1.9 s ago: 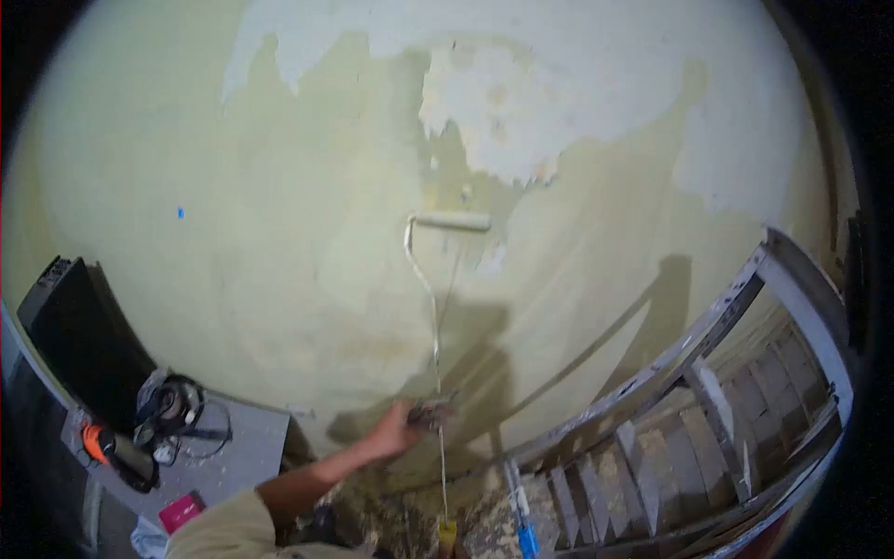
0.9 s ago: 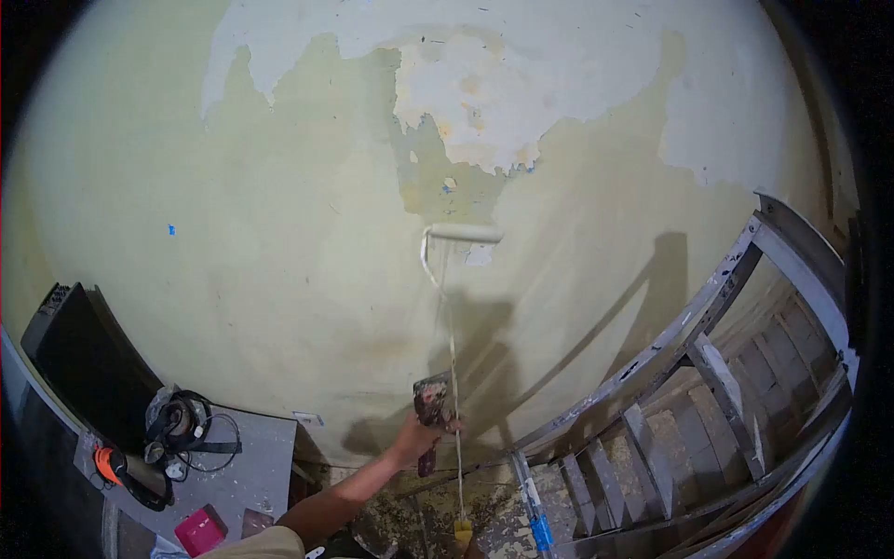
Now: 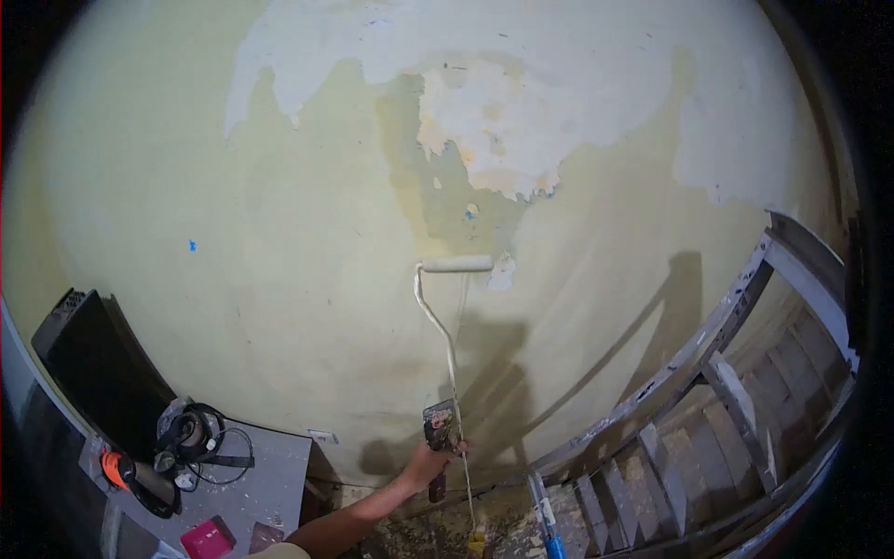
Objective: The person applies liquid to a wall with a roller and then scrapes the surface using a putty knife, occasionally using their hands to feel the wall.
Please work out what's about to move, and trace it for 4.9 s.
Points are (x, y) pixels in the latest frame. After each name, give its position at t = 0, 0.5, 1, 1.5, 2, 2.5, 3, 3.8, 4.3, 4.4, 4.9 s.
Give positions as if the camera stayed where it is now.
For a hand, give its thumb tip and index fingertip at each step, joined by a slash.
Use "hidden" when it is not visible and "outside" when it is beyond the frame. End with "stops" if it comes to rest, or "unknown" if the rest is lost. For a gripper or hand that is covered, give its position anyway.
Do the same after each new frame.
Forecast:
long paint roller with yellow grip: (453, 375) (465, 359) (456, 345) (449, 423) (453, 348) (450, 478) (446, 366) (453, 391) (527, 340) (565, 344) hidden
putty knife with dark red handle: (440, 444) (441, 429) (433, 419) (435, 476) (438, 407) (440, 507) (421, 412) (424, 448) (477, 445) (500, 453) (498, 557)
left hand: (464, 443)/(461, 438) (466, 430)/(456, 428) (464, 420)/(452, 416) (457, 481)/(452, 477) (466, 415)/(459, 416) (461, 513)/(450, 511) (453, 424)/(444, 422) (451, 449)/(439, 449) (510, 453)/(494, 449) (529, 467)/(519, 458) outside
right hand: (465, 543)/(475, 537) (449, 548)/(453, 546) (460, 548)/(469, 542) outside (478, 536)/(480, 535) outside (466, 553)/(466, 556) outside outside outside outside

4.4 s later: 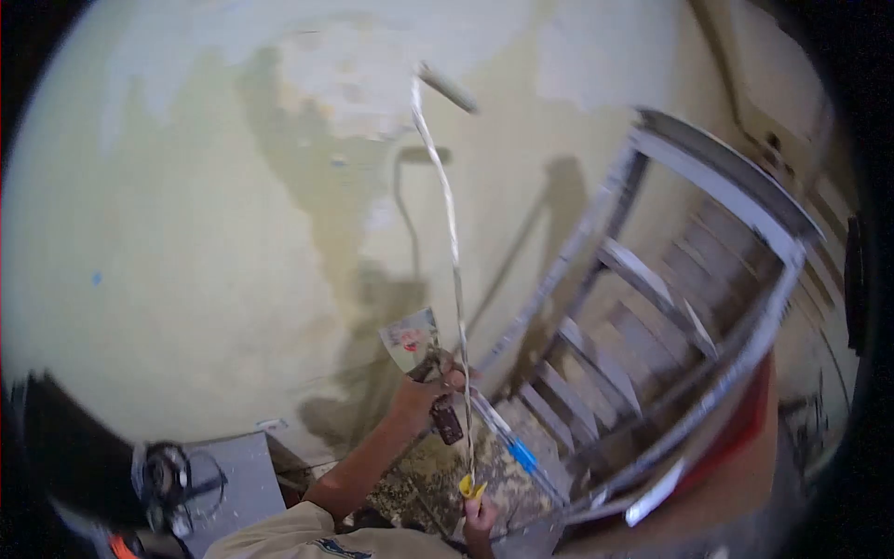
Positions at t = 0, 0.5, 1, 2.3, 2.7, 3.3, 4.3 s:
long paint roller with yellow grip: (455, 259) outside outside outside hidden hidden hidden
putty knife with dark red handle: (426, 370) (471, 473) (372, 488) (400, 468) (378, 468) (380, 381) (393, 248)
left hand: (456, 375)/(445, 371) (487, 485)/(490, 481) (366, 494)/(363, 492) (408, 480)/(392, 469) (385, 470)/(388, 462) (379, 363)/(379, 369) (377, 222)/(393, 235)
right hand: (472, 498)/(466, 500) outside outside outside outside (384, 401)/(379, 400) (409, 274)/(415, 263)

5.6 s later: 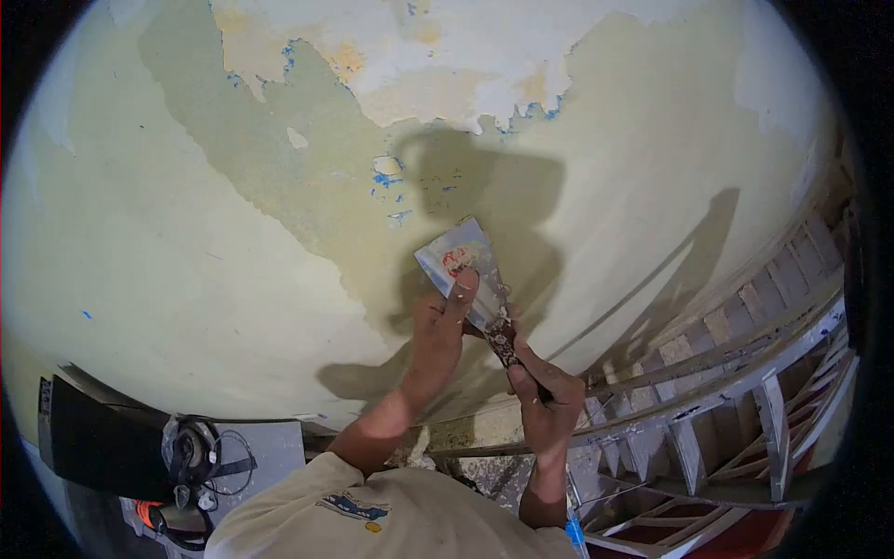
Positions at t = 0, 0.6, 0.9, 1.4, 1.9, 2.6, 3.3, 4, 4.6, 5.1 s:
putty knife with dark red handle: (485, 307) (449, 326) (416, 285) outside outside (328, 311) (285, 270) (274, 228) (274, 238) (277, 230)
left hand: (467, 279)/(484, 283) (429, 298)/(452, 295) (347, 237)/(398, 247) (220, 298)/(286, 289) (222, 340)/(194, 321) (284, 344)/(321, 313) (256, 193)/(316, 202) (231, 143)/(304, 152) (230, 134)/(308, 153) (228, 126)/(312, 139)
right hand: (515, 368)/(522, 340) (470, 399)/(482, 351) (512, 371)/(529, 317) unknown

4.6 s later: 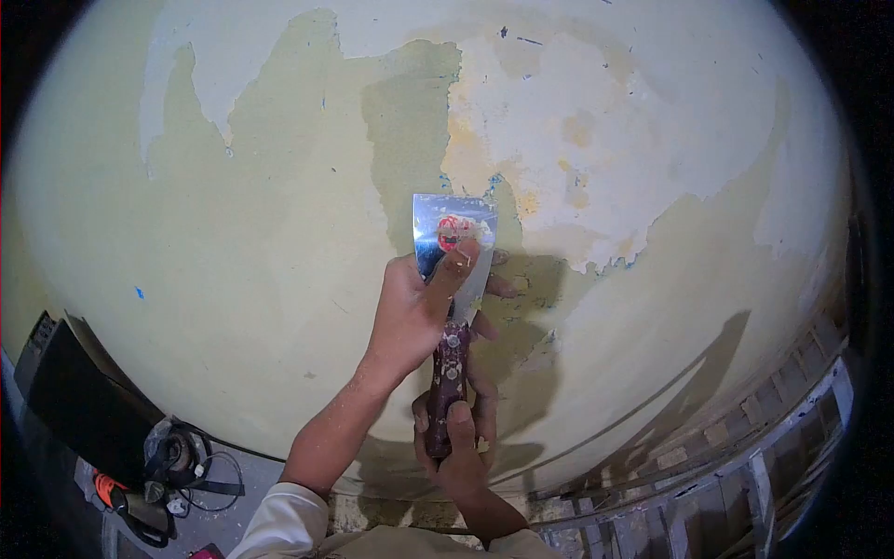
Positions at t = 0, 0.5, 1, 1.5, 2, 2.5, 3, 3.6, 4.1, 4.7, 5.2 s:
putty knife with dark red handle: (453, 316) (460, 311) (553, 304) (543, 260) (565, 277) (560, 281) (535, 250) (528, 255) (536, 225) (556, 239) (549, 225)
left hand: (475, 237)/(490, 261) (480, 232)/(495, 252) (528, 260)/(553, 277) (506, 229)/(556, 235) (526, 237)/(567, 239) (504, 228)/(547, 233) (487, 221)/(533, 209) (477, 214)/(528, 213) (493, 180)/(546, 184) (493, 178)/(548, 183) (484, 149)/(541, 169)
right hand: (459, 407)/(462, 362) (475, 402)/(469, 355) (604, 372)/(605, 346) (629, 325)/(632, 294) (637, 341)/(640, 315) (625, 336)/(627, 311) (637, 299)/(635, 270) (627, 304)/(624, 277) (635, 288)/(630, 266) (640, 292)/(636, 269) (635, 283)/(622, 260)

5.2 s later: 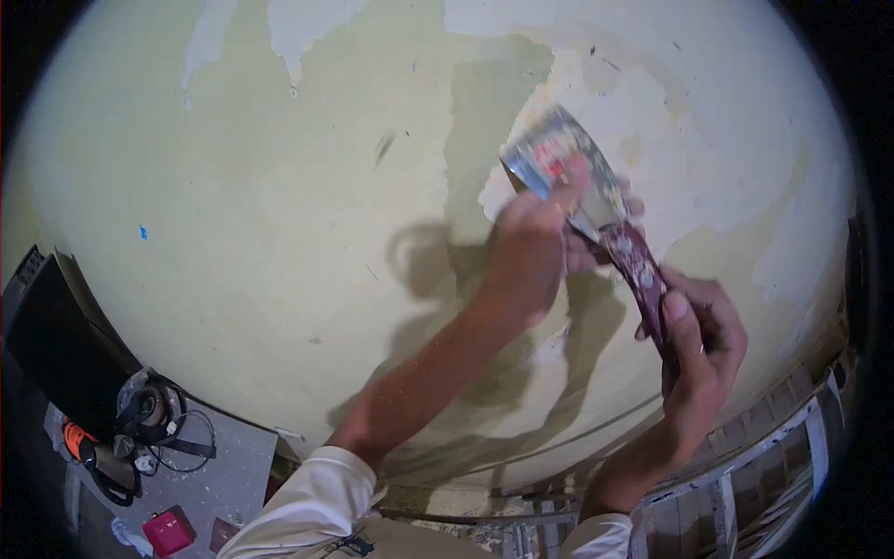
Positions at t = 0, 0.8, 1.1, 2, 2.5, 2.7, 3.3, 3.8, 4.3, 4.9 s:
putty knife with dark red handle: (609, 226) (667, 159) (658, 120) (617, 115) (632, 311) (680, 250) (653, 134) (631, 155) (620, 169) (624, 182)
left hand: (567, 149)/(603, 177) (638, 233)/(659, 159) (622, 147)/(662, 95) (552, 134)/(599, 93) (569, 362)/(600, 327) (652, 267)/(647, 210) (620, 151)/(594, 124) (599, 153)/(595, 127) (597, 161)/(588, 155) (587, 176)/(576, 161)
right hand: (674, 287)/(662, 268) (738, 222)/(727, 204) (752, 165)/(738, 154) (714, 168)/(695, 162) (710, 340)/(722, 328) (789, 245)/(797, 223) unknown

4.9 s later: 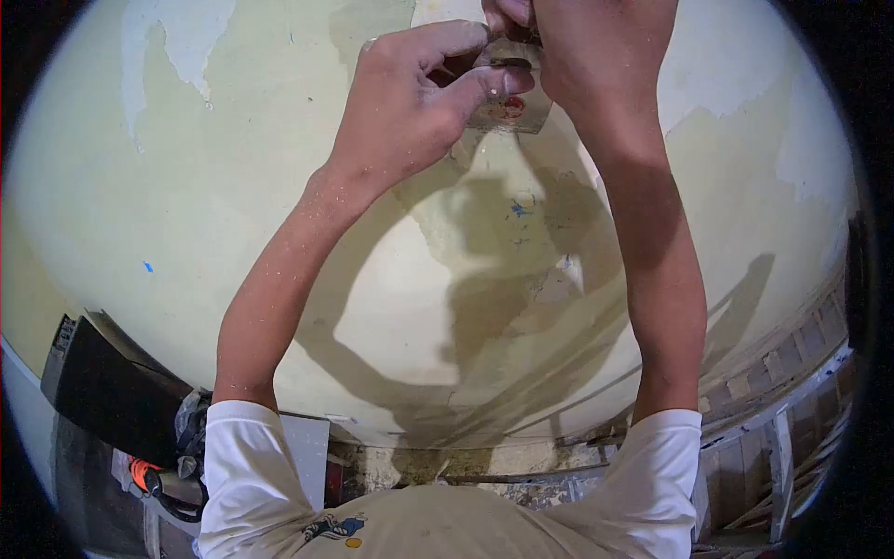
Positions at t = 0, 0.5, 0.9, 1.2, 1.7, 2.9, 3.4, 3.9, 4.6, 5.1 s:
putty knife with dark red handle: (517, 49) (528, 41) (524, 34) (524, 80) (531, 76) (567, 317) (533, 298) (509, 292) stops
left hand: (504, 70)/(491, 60) (519, 68)/(511, 59) (508, 76)/(501, 68) (514, 92)/(502, 80) (511, 114)/(508, 95) (523, 267)/(553, 260) (518, 237)/(533, 249) (509, 222)/(513, 231) (506, 223)/(495, 263) (511, 215)/(497, 260)

